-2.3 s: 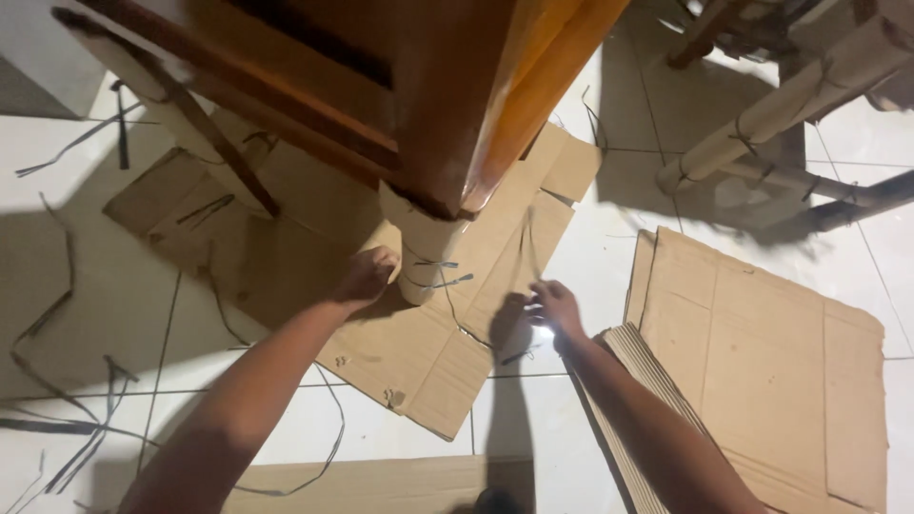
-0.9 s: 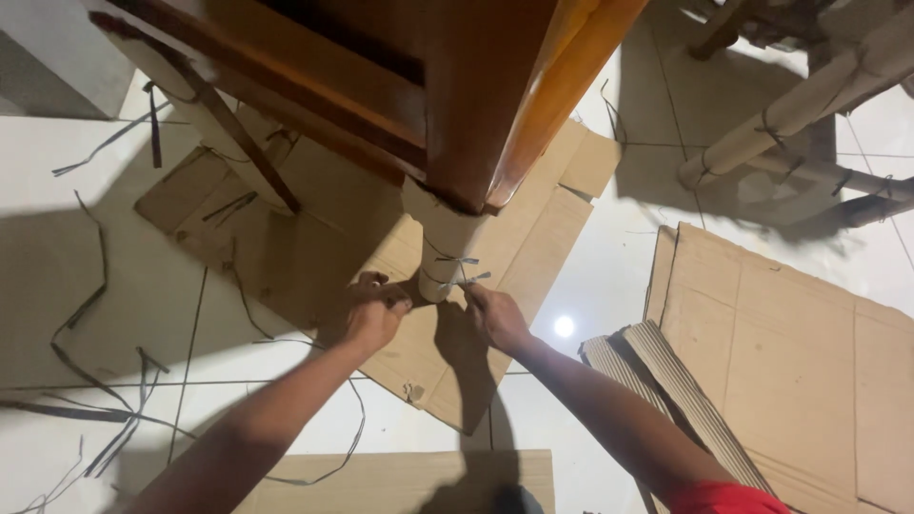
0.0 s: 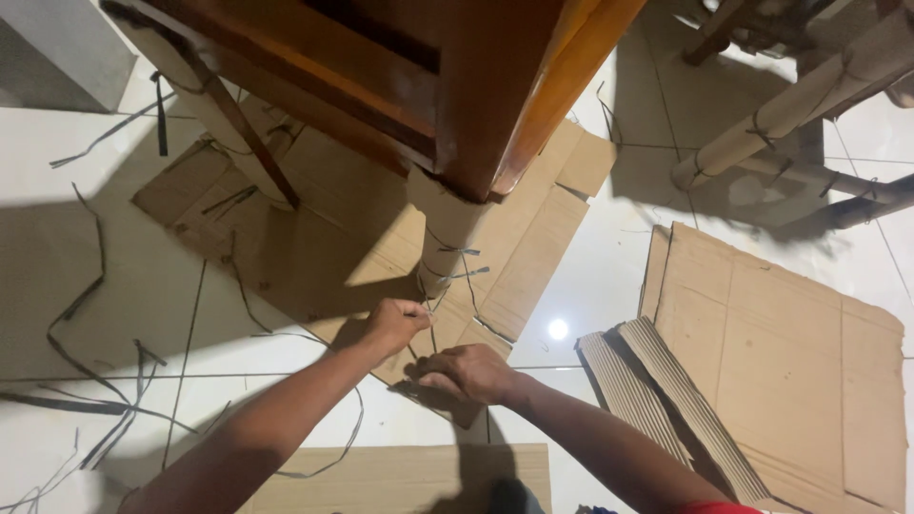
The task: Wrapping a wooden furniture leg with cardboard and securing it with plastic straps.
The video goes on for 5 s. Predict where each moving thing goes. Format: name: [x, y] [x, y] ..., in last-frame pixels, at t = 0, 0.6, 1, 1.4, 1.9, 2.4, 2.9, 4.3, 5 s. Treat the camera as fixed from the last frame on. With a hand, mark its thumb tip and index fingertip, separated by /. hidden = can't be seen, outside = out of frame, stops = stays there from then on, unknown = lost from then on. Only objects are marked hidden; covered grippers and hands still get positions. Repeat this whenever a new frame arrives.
thin black plastic strap: [431, 323] [432, 311] [433, 315] [434, 313] [435, 314] [433, 313] [434, 306] [435, 311] [433, 303]
left hand: [428, 324]/[428, 322] [431, 336]/[429, 325] [426, 320]/[427, 312] [425, 323]/[429, 320] [426, 318]/[428, 317] [429, 326]/[428, 335] [426, 312]/[424, 316] [434, 328]/[425, 311] [406, 316]/[396, 325]
right hand: [425, 372]/[430, 371] [427, 310]/[431, 310] [441, 329]/[440, 318] [447, 345]/[444, 332] [439, 332]/[444, 315] [447, 332]/[440, 320] [445, 323]/[441, 314] [438, 318]/[444, 325] [464, 301]/[461, 295]

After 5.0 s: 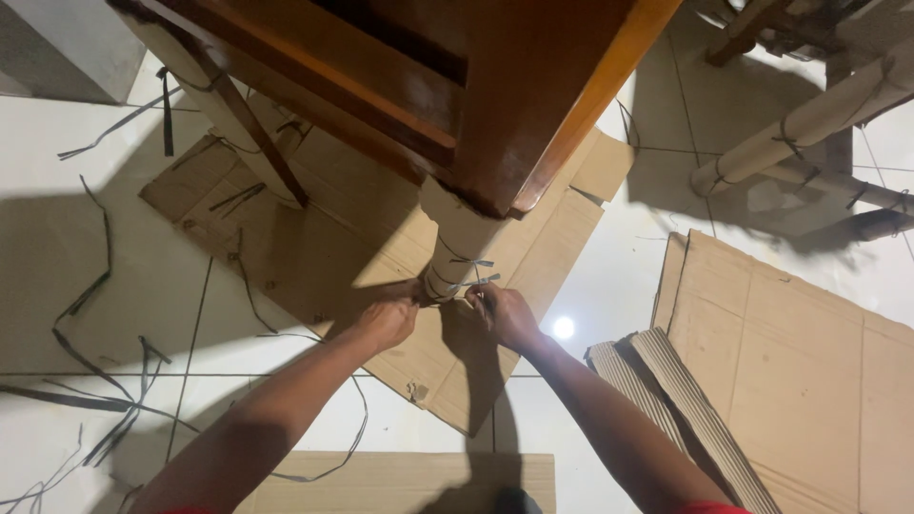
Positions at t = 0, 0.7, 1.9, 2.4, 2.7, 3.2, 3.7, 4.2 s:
left hand: [413, 312]/[403, 320] [417, 301]/[423, 301] [435, 313]/[434, 314] [437, 327]/[445, 325] [452, 327]/[453, 320] [445, 326]/[450, 321] stops
right hand: [472, 300]/[469, 292] [488, 303]/[485, 302] [483, 284]/[476, 284] [482, 317]/[473, 313] [452, 338]/[451, 344] [464, 330]/[460, 329] [449, 305]/[452, 313] [462, 314]/[457, 305]

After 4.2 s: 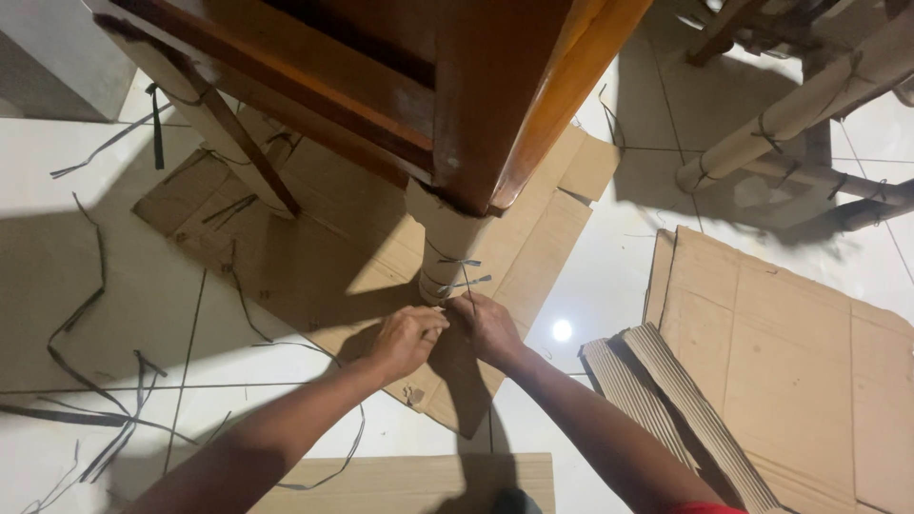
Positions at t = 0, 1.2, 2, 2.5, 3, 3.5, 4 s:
left hand: [432, 328]/[440, 329] [439, 317]/[438, 320] [437, 308]/[435, 320] [438, 314]/[438, 323] [435, 325]/[435, 326] [438, 307]/[425, 308] [423, 300]/[416, 302]
right hand: [455, 317]/[450, 309] [449, 318]/[448, 315] [450, 326]/[454, 321] [452, 323]/[451, 318] [446, 325]/[445, 320] [459, 326]/[455, 312] [478, 313]/[478, 307]

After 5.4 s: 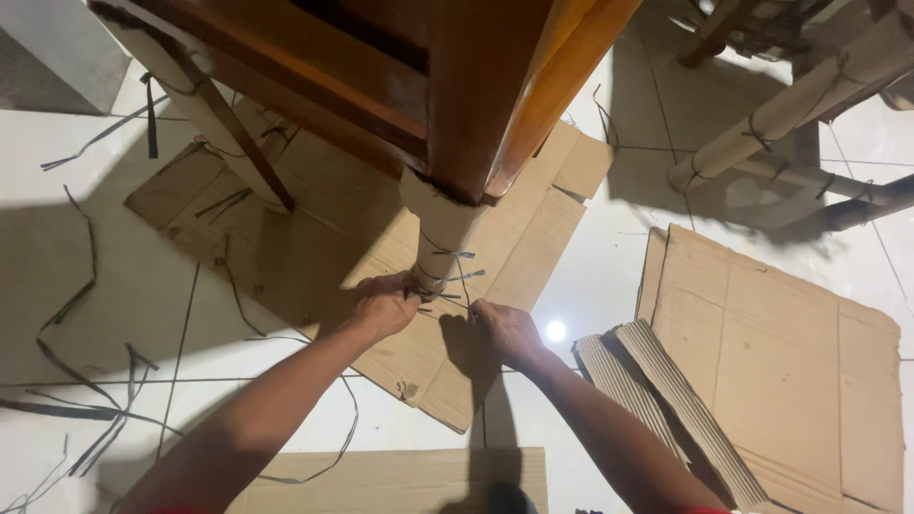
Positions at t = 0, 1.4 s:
left hand: [421, 297]/[404, 300] [456, 202]/[412, 190]
right hand: [486, 314]/[472, 316] [551, 160]/[529, 148]

